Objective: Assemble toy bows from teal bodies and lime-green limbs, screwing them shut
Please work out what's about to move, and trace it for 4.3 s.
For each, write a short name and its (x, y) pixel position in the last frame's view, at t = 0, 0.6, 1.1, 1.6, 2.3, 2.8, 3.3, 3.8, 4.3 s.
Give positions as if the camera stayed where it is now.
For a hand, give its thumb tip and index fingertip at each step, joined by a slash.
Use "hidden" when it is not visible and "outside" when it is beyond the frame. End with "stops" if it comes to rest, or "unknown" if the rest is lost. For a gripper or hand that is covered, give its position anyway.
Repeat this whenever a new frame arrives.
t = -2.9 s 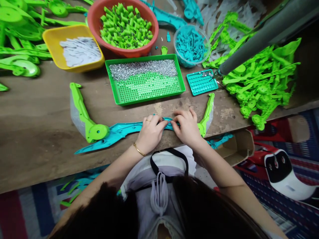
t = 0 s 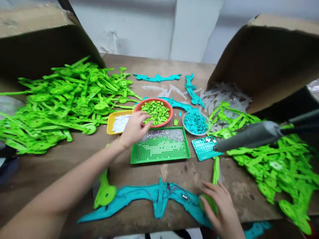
teal bow cover shell: (173, 104) (177, 91) (128, 80) (101, 106) (93, 98) (95, 95) (94, 159) outside (107, 193)
small lime-green peg: hidden hidden (157, 111) (138, 125) (103, 161) (101, 164) (110, 174) (122, 186) outside
left hand: (152, 123)/(152, 120) (154, 82)/(153, 80) (99, 126)/(105, 116) (69, 136)/(97, 134) (74, 156)/(92, 139) (78, 163)/(94, 142) outside (13, 122)/(44, 122) (91, 109)/(94, 112)
right hand: (202, 200)/(200, 193) (193, 177)/(186, 174) (157, 114)/(154, 113) (136, 126)/(137, 122) (99, 158)/(107, 159) (97, 162)/(108, 162) (110, 200)/(104, 194) (154, 116)/(151, 114) (117, 165)/(111, 166)

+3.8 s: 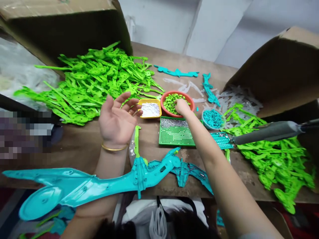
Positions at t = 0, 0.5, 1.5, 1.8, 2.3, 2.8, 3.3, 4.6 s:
teal bow cover shell: (140, 176) (142, 163) outside outside outside outside (183, 162) (186, 155)
small lime-green peg: (176, 151) (182, 180) outside outside outside outside hidden hidden
small lime-green peg: hidden hidden (157, 152) (156, 153) (161, 163) (96, 169) hidden hidden
left hand: (109, 93)/(129, 96) (136, 92)/(139, 95) (108, 137)/(134, 155) (122, 153)/(159, 165) (133, 163)/(165, 184) (90, 164)/(127, 175) (136, 182)/(146, 160) (168, 186)/(169, 173)
right hand: (176, 107)/(173, 105) (157, 141)/(151, 141) (161, 158)/(159, 149) (158, 156)/(158, 151) (162, 169)/(164, 163) (174, 211)/(169, 194) (206, 195)/(202, 174) (209, 179)/(208, 162)

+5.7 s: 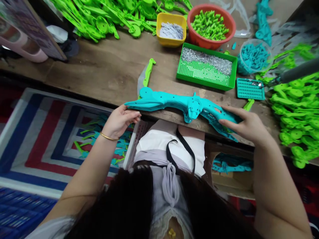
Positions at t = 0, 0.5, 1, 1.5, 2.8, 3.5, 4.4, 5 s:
teal bow body with lime-green limbs: (191, 113) (191, 113) (191, 113) (192, 114) (210, 108) (230, 108) (222, 107) (223, 110)
teal bow cover shell: (193, 106) (192, 109) (191, 110) (192, 109) (207, 105) (222, 105) (218, 105) (220, 107)
left hand: (141, 114)/(137, 110) (135, 101)/(137, 106) (136, 98)/(136, 106) (134, 98)/(140, 106) (232, 126)/(213, 120) (233, 129)/(211, 121) (241, 124)/(232, 111) (250, 124)/(225, 120)
right hand: (220, 120)/(221, 107) (217, 123)/(218, 109) (215, 122)/(214, 110) (214, 125)/(214, 110) (249, 137)/(240, 140) (259, 132)/(250, 136) (257, 140)/(241, 137) (255, 132)/(239, 128)

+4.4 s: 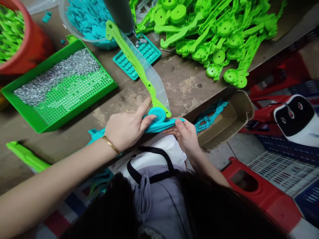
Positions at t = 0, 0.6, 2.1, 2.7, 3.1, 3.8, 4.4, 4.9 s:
teal bow body with lime-green limbs: (99, 139) (109, 135) (123, 141) (118, 153) (103, 185) (108, 162) (74, 161) (57, 154)
teal bow cover shell: (98, 136) (106, 134) (113, 144) (100, 166) (77, 208) (101, 161) (67, 159) (55, 150)
left hand: (153, 114)/(143, 100) (159, 107)/(147, 115) (111, 140)/(109, 140) (103, 145)/(103, 142) (99, 151)/(104, 149) (85, 159)/(91, 160) (63, 149)/(78, 149) (49, 147)/(70, 142)
right hand: (176, 119)/(169, 120) (162, 119)/(160, 115) (126, 131)/(137, 135) (94, 179)/(111, 172) (63, 218)/(87, 200) (121, 131)/(129, 126) (141, 104)/(144, 103) (109, 9)/(115, 11)

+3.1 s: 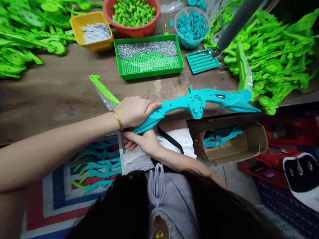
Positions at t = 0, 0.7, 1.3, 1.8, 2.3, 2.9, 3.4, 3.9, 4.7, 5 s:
teal bow body with lime-green limbs: (196, 106) (168, 110) (162, 92) (158, 84) stops
teal bow cover shell: (196, 102) (169, 107) (162, 89) (158, 81) stops
small teal switch cap: hidden hidden hidden hidden (201, 9) (188, 85) (176, 92) (178, 93) hidden hidden
left hand: (159, 104)/(149, 110) (136, 109)/(130, 115) (127, 93)/(125, 102) (117, 88)/(120, 96) (119, 88)/(122, 96) (121, 87)/(118, 94) (121, 85)/(118, 94) (119, 88)/(117, 98) (120, 87)/(118, 98) (132, 89)/(130, 100)
right hand: (122, 134)/(125, 138) (173, 101)/(174, 103) (195, 89)/(193, 92) (207, 28)/(208, 31) (200, 12)/(201, 17) (189, 83)/(189, 82) (178, 93)/(177, 95) (176, 96)/(176, 94) (176, 97)/(175, 95) (227, 22)/(243, 13)

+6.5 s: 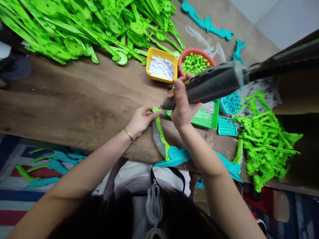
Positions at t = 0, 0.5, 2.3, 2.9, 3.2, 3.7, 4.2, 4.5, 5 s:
teal bow body with lime-green limbs: (194, 157) (194, 157) (204, 147) (194, 142) (196, 143) (198, 145) (195, 143) (195, 143) (196, 145)
teal bow cover shell: (193, 155) (194, 154) (204, 144) (193, 140) (196, 141) (198, 142) (194, 140) (194, 140) (196, 143)
grey electric screwdriver: (207, 85) (187, 86) (207, 104) (219, 89) (246, 95) (214, 127) (225, 94) (222, 93) (212, 142)
left hand: (163, 115)/(158, 111) (164, 115)/(157, 111) (167, 126)/(159, 120) (167, 132)/(156, 121) (167, 131)/(156, 121) (168, 131)/(156, 121) (167, 131)/(156, 121) (167, 131)/(156, 121) (164, 129)/(156, 120)
right hand: (182, 80)/(184, 68) (161, 83)/(161, 83) (183, 100)/(188, 90) (200, 83)/(201, 80) (213, 90)/(217, 86) (182, 127)/(192, 119) (207, 87)/(213, 81) (207, 87)/(212, 80) (174, 139)/(184, 114)

